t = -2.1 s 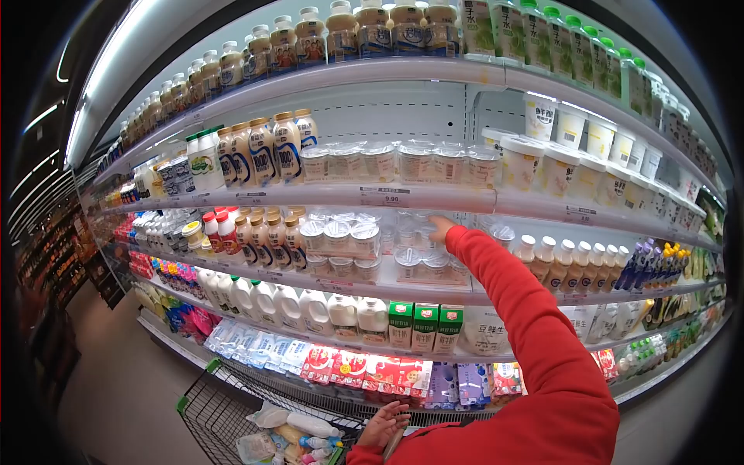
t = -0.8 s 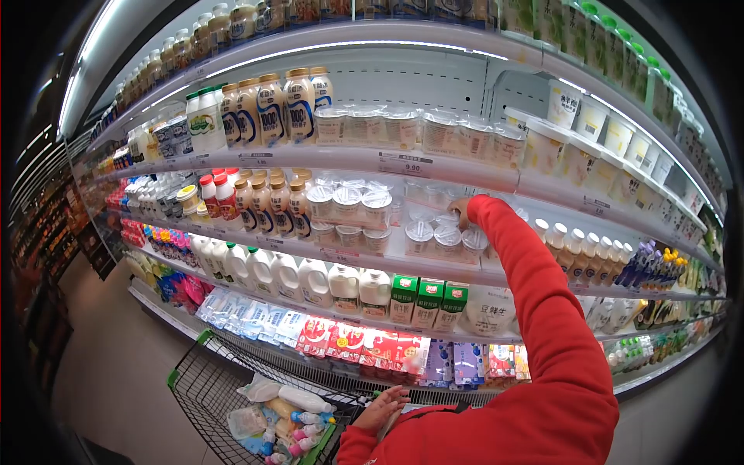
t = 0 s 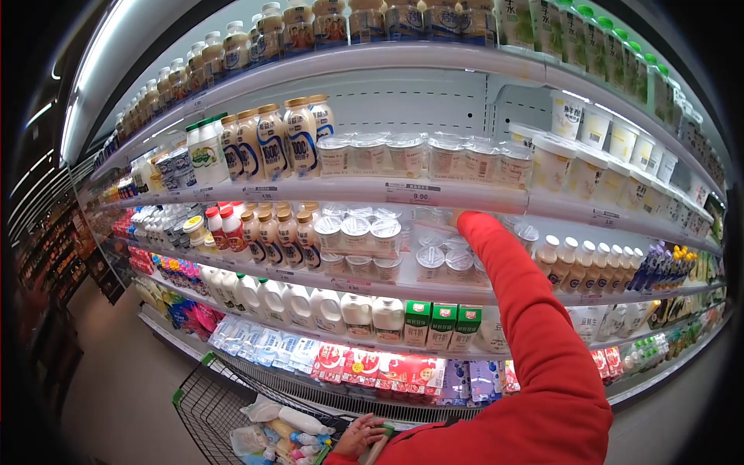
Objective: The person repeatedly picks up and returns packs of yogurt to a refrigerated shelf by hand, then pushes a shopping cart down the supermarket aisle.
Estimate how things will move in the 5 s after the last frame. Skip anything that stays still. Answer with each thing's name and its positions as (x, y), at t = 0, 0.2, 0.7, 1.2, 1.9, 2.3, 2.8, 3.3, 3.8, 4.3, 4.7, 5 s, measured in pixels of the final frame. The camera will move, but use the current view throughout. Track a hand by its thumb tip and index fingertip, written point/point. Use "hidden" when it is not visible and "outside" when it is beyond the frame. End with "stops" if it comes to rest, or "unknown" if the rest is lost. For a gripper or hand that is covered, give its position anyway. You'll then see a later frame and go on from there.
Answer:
three-pack of white yogurt cups: (522, 235) (522, 235) (522, 235) (523, 235) (509, 240) (469, 233) (454, 223) (453, 225) (456, 227) (459, 230) (460, 224) (460, 224)
left hand: (368, 428)/(373, 416) (352, 428)/(356, 416) (349, 409)/(352, 399) (353, 403)/(355, 396) (358, 405)/(359, 398) stops
right hand: (442, 217)/(449, 199) (436, 208)/(443, 191) (450, 206)/(459, 188) (449, 212)/(458, 193) (492, 202)/(504, 178) (469, 243)/(454, 211) (460, 236)/(444, 205) (456, 233)/(440, 205) (466, 229)/(459, 206) (473, 220)/(473, 203) (496, 246)/(504, 227) (499, 234)/(509, 214)

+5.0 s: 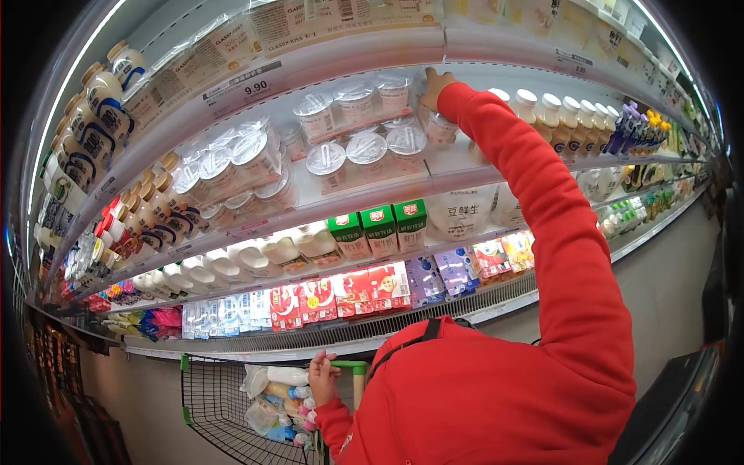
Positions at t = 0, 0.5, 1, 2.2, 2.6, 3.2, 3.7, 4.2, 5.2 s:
three-pack of white yogurt cups: (437, 120) (443, 111) (400, 146) (362, 122) stops
three-pack of white yogurt cups in pink tray: (224, 166) (224, 166) (224, 166) (219, 174) (214, 176) (318, 346) (331, 336) (318, 331) (309, 334)
left hand: (324, 361)/(323, 353) (324, 360)/(323, 352) (323, 360)/(323, 352) (318, 358)/(318, 351) (310, 345)/(309, 335) (274, 374)/(287, 341) (286, 360)/(300, 332) (276, 360)/(282, 335) (287, 359)/(283, 337)
right hand: (418, 99)/(427, 72) (455, 114)/(459, 71) (453, 166)/(415, 124) (244, 175)/(233, 147) (238, 174)/(223, 148) (340, 347)/(324, 325) (349, 310)/(339, 308) (341, 312)/(334, 321) (348, 342)/(330, 301)

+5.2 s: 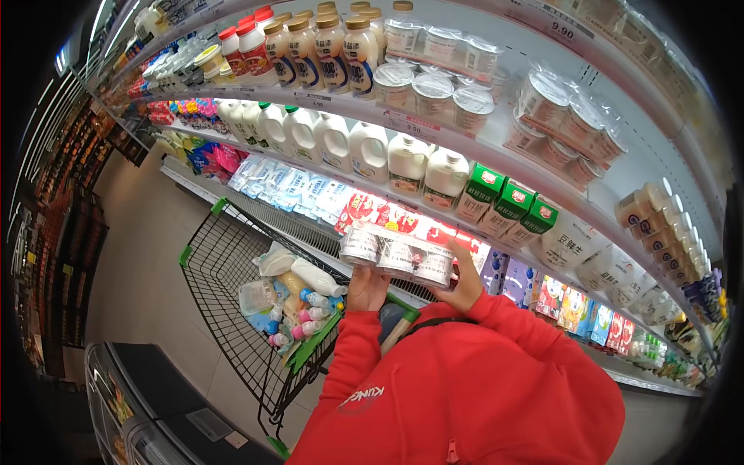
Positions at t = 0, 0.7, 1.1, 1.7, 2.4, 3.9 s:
three-pack of white yogurt cups in pink tray: (396, 256) (399, 264) (402, 262) (399, 268) (395, 274) (407, 267)
left hand: (365, 267)/(371, 243) (343, 273)/(363, 245) (352, 269)/(366, 245) (348, 277)/(363, 245) (345, 274)/(360, 246) (371, 256)/(369, 255)
right hand: (432, 287)/(449, 240) (443, 283)/(443, 254) (452, 262)/(426, 270) (447, 272)/(426, 274) (448, 272)/(427, 270) (455, 253)/(429, 265)

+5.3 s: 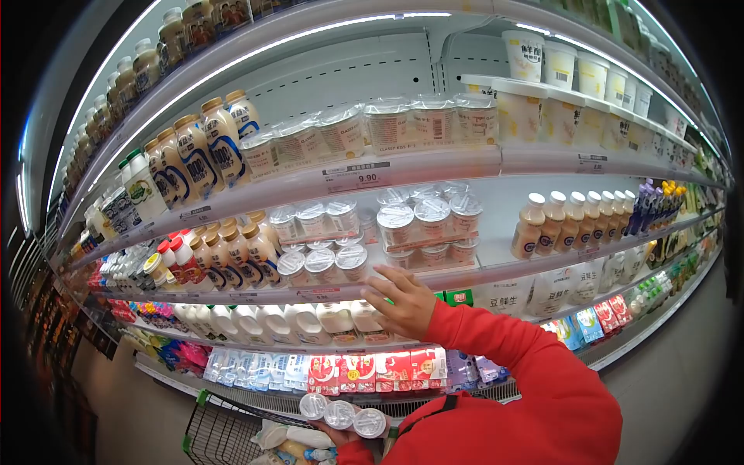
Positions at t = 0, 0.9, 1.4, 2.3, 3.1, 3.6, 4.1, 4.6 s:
three-pack of white yogurt cups in pink tray: (341, 416) (340, 415) (337, 417) (343, 414) (336, 422) (328, 416) (337, 408) (399, 367)
left hand: (308, 421)/(317, 399) (313, 408)/(324, 388) (312, 409)/(324, 390) (306, 422)/(318, 399) (302, 427)/(317, 399) (301, 425)/(319, 399) (307, 421)/(323, 398) (329, 404)/(339, 397)
right hand: (381, 316)/(368, 292) (364, 243)/(360, 229) (362, 242)/(359, 228) (371, 282)/(367, 263) (363, 426)/(353, 413) (346, 324)/(342, 305) (365, 427)/(349, 398) (421, 372)/(407, 352)

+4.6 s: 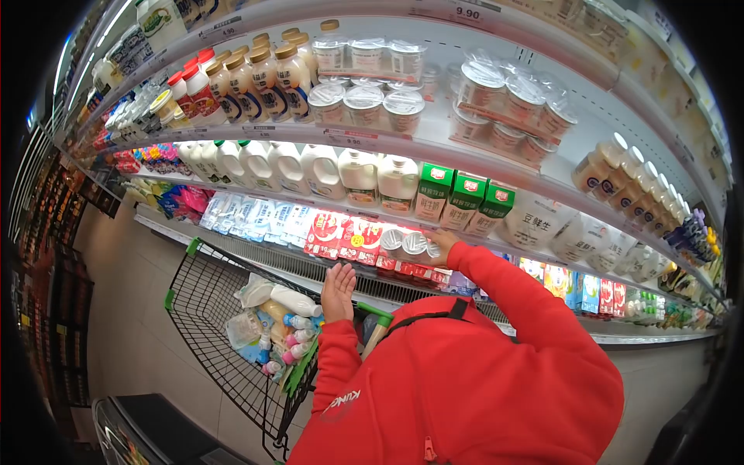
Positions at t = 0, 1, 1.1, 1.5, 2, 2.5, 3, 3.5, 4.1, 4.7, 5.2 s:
three-pack of white yogurt cups in pink tray: (412, 248) (424, 258) stops
three-pack of white yogurt cups in pink tray: (364, 106) (361, 104) (362, 104) (349, 147) (347, 281) (352, 281) (352, 269) (357, 270) (425, 238) stops
left hand: (327, 271)/(339, 265) (334, 274)/(343, 270) (335, 274)/(342, 270) (331, 273)/(341, 263) (319, 296)/(334, 269) (325, 294)/(339, 268) (324, 279)/(337, 260) (332, 277)/(344, 260) (322, 273)/(347, 262) (324, 273)/(345, 263) (326, 277)/(339, 265)
right hand: (433, 261)/(424, 234) (382, 118)/(392, 91) (386, 117)/(391, 89) (389, 164)/(392, 125) (374, 272)/(361, 286) (379, 266)/(368, 282) (380, 267)/(373, 275) (380, 283)/(375, 266) (441, 249)/(439, 226) (416, 229)/(421, 194) (383, 67)/(393, 51)

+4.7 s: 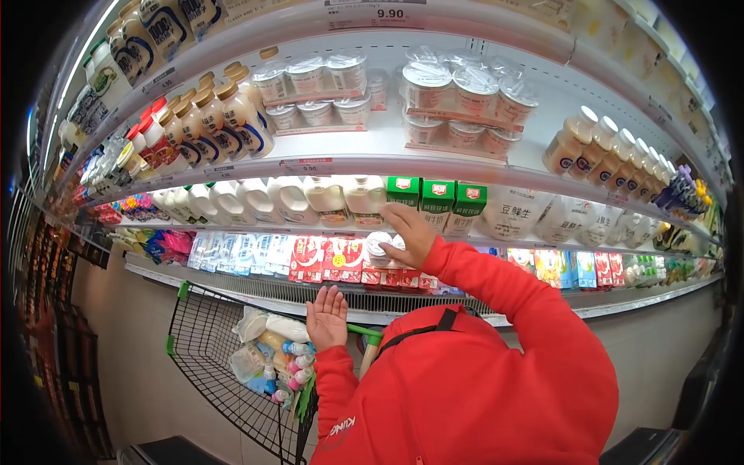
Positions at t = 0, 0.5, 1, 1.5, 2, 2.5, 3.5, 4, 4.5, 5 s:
three-pack of white yogurt cups in pink tray: (309, 78) (304, 78) (294, 108) (344, 307) (340, 310) (342, 307) (338, 297) (327, 308) (325, 321) (323, 325)
left hand: (305, 302)/(324, 289) (309, 306)/(319, 292) (311, 304)/(322, 290) (292, 319)/(311, 289) (296, 317)/(308, 290) (301, 316)/(314, 289) (309, 306)/(322, 285) (303, 312)/(313, 291) (300, 317)/(311, 294) (294, 314)/(305, 298)
right hand: (386, 247)/(383, 212) (323, 88)/(332, 68) (325, 125)/(326, 88) (366, 309)/(362, 306) (363, 313)/(359, 305) (365, 311)/(363, 300) (367, 322)/(359, 277) (369, 332)/(357, 279) (374, 337)/(354, 291) (375, 336)/(351, 288)

